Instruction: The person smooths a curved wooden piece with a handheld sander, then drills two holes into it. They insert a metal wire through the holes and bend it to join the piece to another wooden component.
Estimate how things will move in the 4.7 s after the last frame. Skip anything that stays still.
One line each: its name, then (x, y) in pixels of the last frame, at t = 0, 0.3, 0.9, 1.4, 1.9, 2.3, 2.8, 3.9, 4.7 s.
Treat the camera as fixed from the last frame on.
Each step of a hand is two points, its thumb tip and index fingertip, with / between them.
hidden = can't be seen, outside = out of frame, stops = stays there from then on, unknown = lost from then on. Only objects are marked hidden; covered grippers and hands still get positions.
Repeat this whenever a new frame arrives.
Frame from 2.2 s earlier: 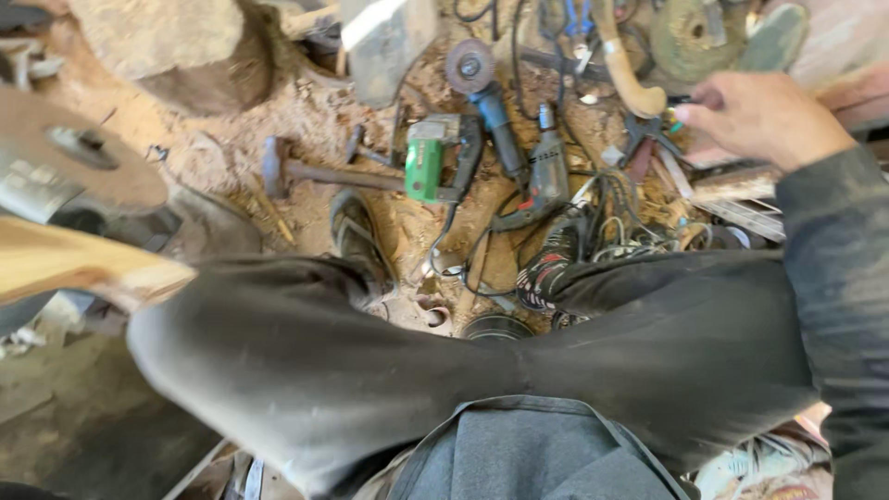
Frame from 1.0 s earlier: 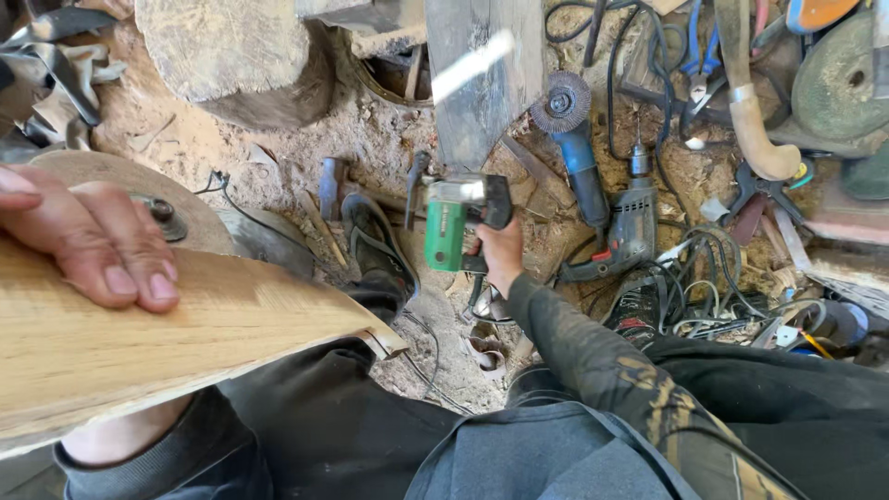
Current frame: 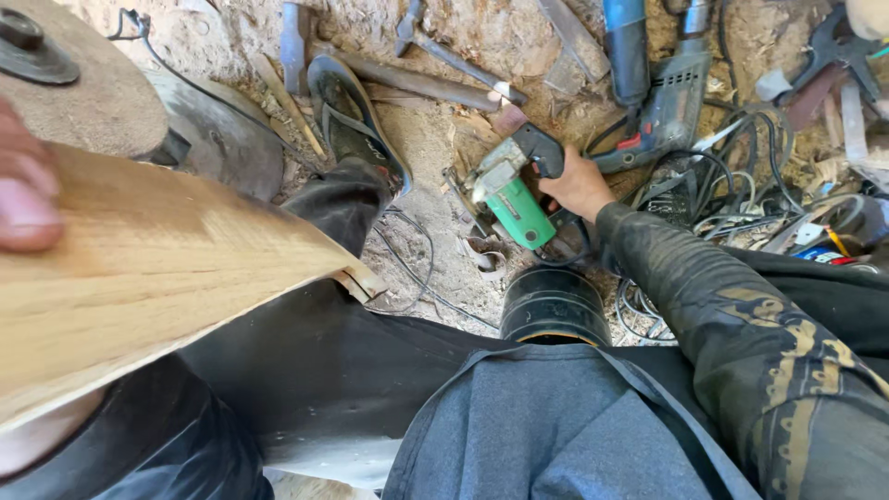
curved wooden sheath: (60, 179) (75, 118) outside outside outside outside outside outside outside
blue angle grinder: (626, 39) (626, 39) (553, 44) (573, 53) stops
grey electric drill: (674, 104) (674, 104) (674, 104) (657, 114) (636, 99) (624, 107) (638, 112) stops
right hand: (537, 184)/(553, 159) (602, 65)/(638, 43) (551, 78)/(578, 38) (647, 17)/outside (620, 65)/(661, 34) (609, 69)/(640, 34) outside outside outside

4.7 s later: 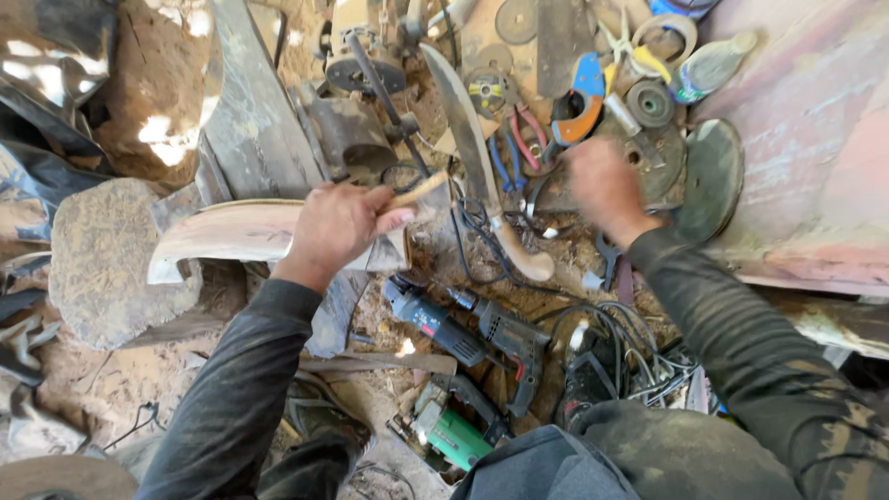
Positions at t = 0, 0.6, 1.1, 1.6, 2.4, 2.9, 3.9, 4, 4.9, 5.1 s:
blue-handled pliers: (508, 169) (523, 158) (583, 255) (593, 196) (516, 93) (525, 99) (617, 158) stops
short length of metal wire: hidden hidden hidden hidden hidden hidden (459, 261) (456, 353) (420, 439) (358, 417)
left hand: (407, 215)/(377, 209) (404, 204)/(383, 187) (555, 8)/outside outside outside outside (435, 342)/(417, 349) (398, 476)/(374, 451) (386, 499)/(373, 491) (349, 480)/(331, 478)
right hand: (571, 160)/(564, 144) (533, 166)/(520, 151) (591, 210)/(571, 203) (599, 155)/(586, 179) (524, 65)/(509, 84) (546, 57)/(538, 96) (538, 254)/(556, 239) (520, 322)/(553, 303) (458, 405)/(438, 372) (439, 402)/(427, 364)

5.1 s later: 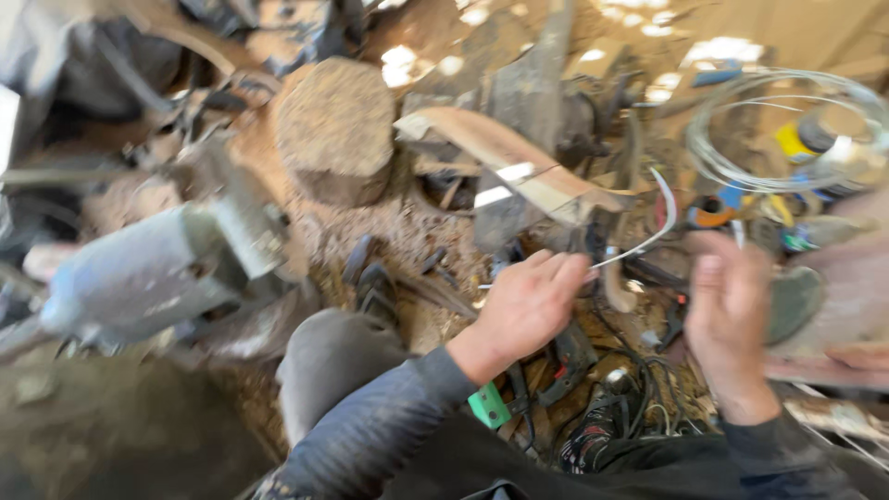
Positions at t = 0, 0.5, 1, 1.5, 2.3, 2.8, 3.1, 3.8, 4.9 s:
curved wooden sheath: (511, 162) (511, 162) (511, 162) (511, 162) (511, 162) (511, 162) (510, 162) (556, 295) (554, 301)
short length of metal wire: (632, 250) (672, 292) (633, 299) (591, 296) (573, 292) (688, 295) (719, 304) (653, 359) (664, 340)
left hand: (578, 293)/(577, 281) (615, 347)/(614, 336) (601, 259)/(638, 264) (522, 191)/(546, 230) (511, 227)/(531, 258) (566, 252)/(588, 167) (565, 229)/(611, 174) (569, 317)/(606, 227) (568, 318)/(610, 269)
right hand: (691, 263)/(675, 250) (702, 276)/(667, 288) (651, 305)/(629, 331) (599, 304)/(608, 347) (567, 300)/(567, 312) (691, 292)/(677, 279) (717, 299)/(700, 299) (650, 358)/(651, 338) (650, 352)/(640, 317)

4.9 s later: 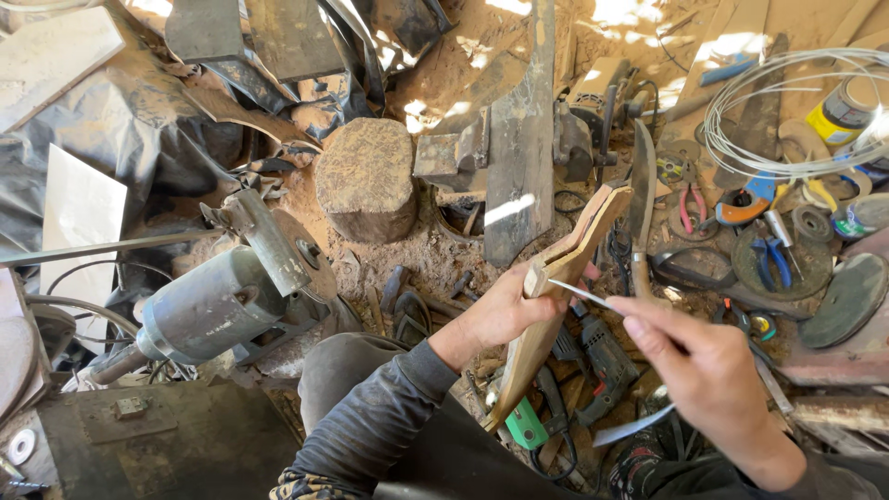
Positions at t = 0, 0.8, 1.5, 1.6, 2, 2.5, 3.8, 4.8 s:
curved wooden sheath: (545, 299) (512, 283) (501, 284) (499, 283) (500, 282) (507, 262) (515, 281) (545, 286)
short length of metal wire: (639, 319) (580, 320) (579, 308) (577, 308) (581, 312) (594, 361) (691, 312) (698, 320)
left hand: (553, 311)/(589, 261) (525, 304)/(555, 254) (518, 301)/(538, 225) (517, 297)/(536, 224) (523, 301)/(541, 225) (538, 309)/(539, 214) (579, 304)/(568, 227) (554, 289)/(562, 232)
right hand: (628, 333)/(613, 300) (603, 333)/(576, 296) (596, 324)/(569, 292) (593, 321)/(567, 290) (596, 322)/(570, 295) (576, 329)/(556, 338) (593, 298)/(628, 317) (587, 304)/(635, 326)

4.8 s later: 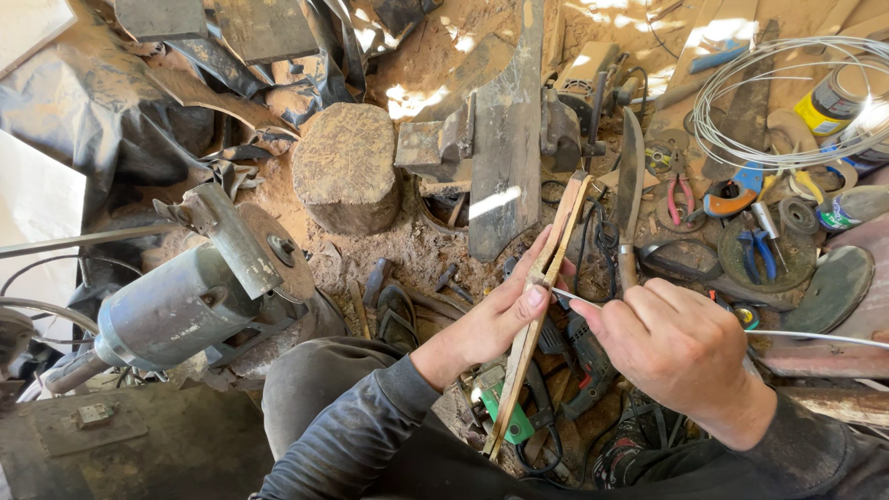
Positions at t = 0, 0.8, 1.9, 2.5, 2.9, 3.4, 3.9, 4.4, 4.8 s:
curved wooden sheath: (535, 306) (544, 316) (546, 327) (559, 333) (567, 331) (559, 341) (567, 342) stops
short length of metal wire: (694, 328) (690, 330) (657, 317) (667, 351) (703, 299) (700, 329) (672, 353) (686, 339) (682, 333)
left hand: (542, 293)/(550, 229) (553, 325)/(548, 246) (575, 337)/(573, 251) (582, 364)/(566, 256) (603, 378)/(556, 256) (578, 402)/(561, 265) (583, 403)/(570, 268) stops
right hand: (577, 309)/(627, 333) (587, 327)/(636, 344) (613, 320)/(641, 344) (632, 333)/(666, 368) (630, 331)/(675, 340) (628, 358)/(682, 371) (637, 363)/(688, 382) (642, 366)/(674, 380) (637, 364)/(668, 379)

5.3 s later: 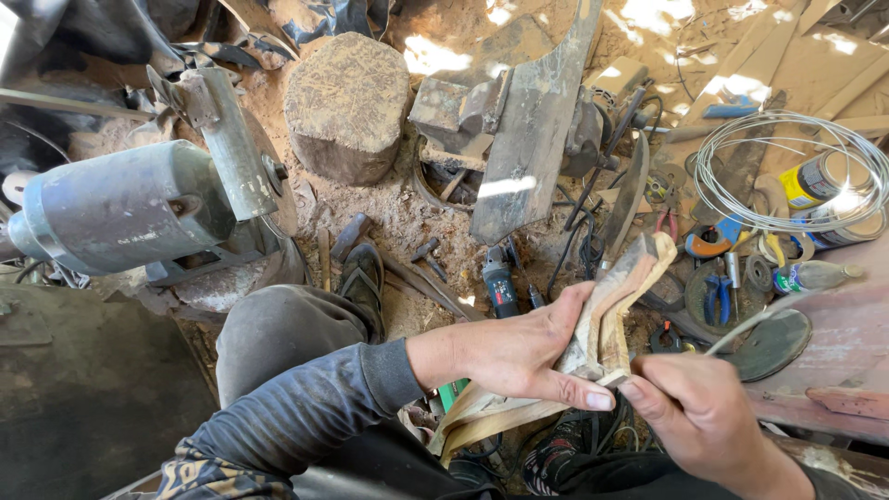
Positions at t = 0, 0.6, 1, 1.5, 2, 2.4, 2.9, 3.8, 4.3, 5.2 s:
curved wooden sheath: (583, 354) (586, 338) (590, 342) (591, 334) (560, 328) (561, 330) (564, 335) (572, 339) (605, 318) (582, 326)
short length of metal wire: (702, 358) (724, 359) (732, 364) (735, 366) (680, 367) (716, 349) (704, 344) (643, 380) (641, 324) (671, 332)
left hand: (599, 409)/(592, 282) (595, 377)/(610, 267) (585, 341)/(618, 254) (588, 341)/(614, 247) (566, 364)/(597, 239) (563, 364)/(596, 245) (563, 374)/(594, 251) (574, 380)/(583, 248) (599, 368)/(603, 229) (581, 362)/(599, 239)
right hand: (623, 378)/(663, 395) (619, 373)/(662, 391) (608, 362)/(649, 378) (604, 359)/(650, 377) (597, 342)/(604, 368) (597, 361)/(645, 378) (592, 361)/(635, 379) (616, 345)/(619, 385) (633, 353)/(640, 370) (608, 346)/(635, 371)

